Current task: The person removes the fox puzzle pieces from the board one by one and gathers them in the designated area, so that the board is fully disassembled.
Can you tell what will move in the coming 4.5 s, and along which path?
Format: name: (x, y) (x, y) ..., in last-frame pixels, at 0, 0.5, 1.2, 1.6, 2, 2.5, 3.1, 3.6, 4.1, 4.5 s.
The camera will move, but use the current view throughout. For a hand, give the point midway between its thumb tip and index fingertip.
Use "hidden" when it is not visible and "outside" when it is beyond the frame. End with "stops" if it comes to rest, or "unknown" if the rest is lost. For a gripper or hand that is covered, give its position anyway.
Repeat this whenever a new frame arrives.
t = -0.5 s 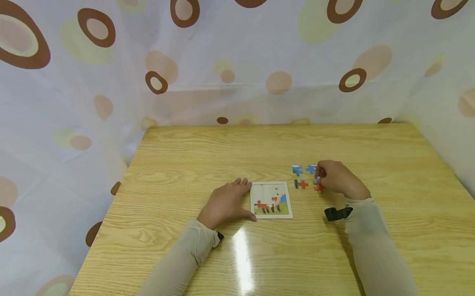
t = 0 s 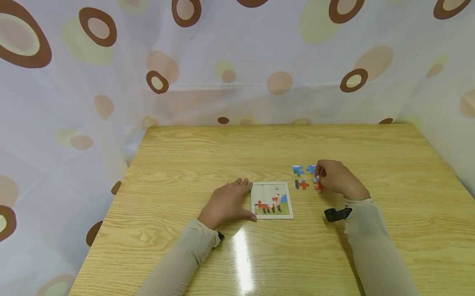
right hand: (319, 177) (316, 176) (288, 184) (282, 191) (281, 190) (280, 192) (282, 197) stops

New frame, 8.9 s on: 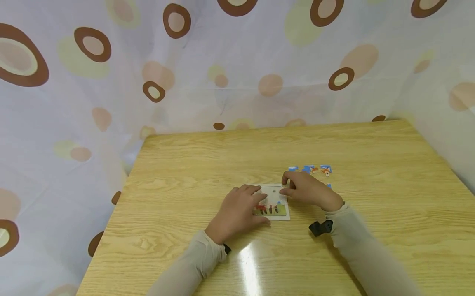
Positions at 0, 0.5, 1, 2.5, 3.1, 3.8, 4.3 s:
orange and green fox hind leg corner puzzle piece: (260, 210) (260, 210) (258, 208) (268, 210) (292, 206) (302, 204) (302, 202)
left hand: (272, 206) (261, 204) (258, 209) stops
right hand: (285, 188) (262, 201) (259, 206) (270, 205) (291, 201) (304, 197) (303, 197)

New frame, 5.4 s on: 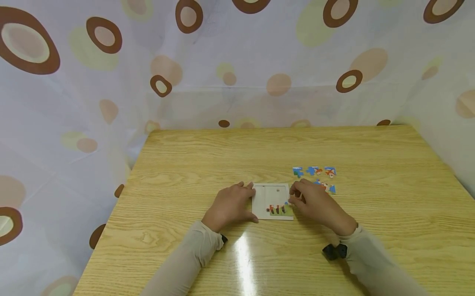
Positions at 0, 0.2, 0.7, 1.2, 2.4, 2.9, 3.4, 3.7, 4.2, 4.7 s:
green puzzle piece with dark fox legs: (276, 210) (276, 210) (272, 208) (272, 209) (273, 208) (272, 208) (273, 208) (273, 207) (281, 204) (319, 199)
right hand: (293, 196) (279, 199) (273, 207) (274, 208) (273, 208) (275, 208) (277, 206) (275, 205) (283, 203) (318, 197)

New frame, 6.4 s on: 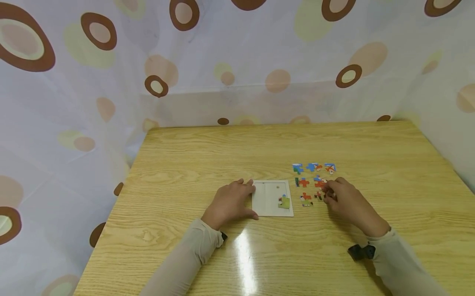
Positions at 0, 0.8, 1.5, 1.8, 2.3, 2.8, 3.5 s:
green grass corner puzzle piece: (285, 202) (285, 202) (285, 198) (285, 199) (288, 197) (319, 191) (339, 190)
right hand: (325, 195) (295, 191) (284, 199) (285, 201) (287, 199) (315, 190) (337, 187)

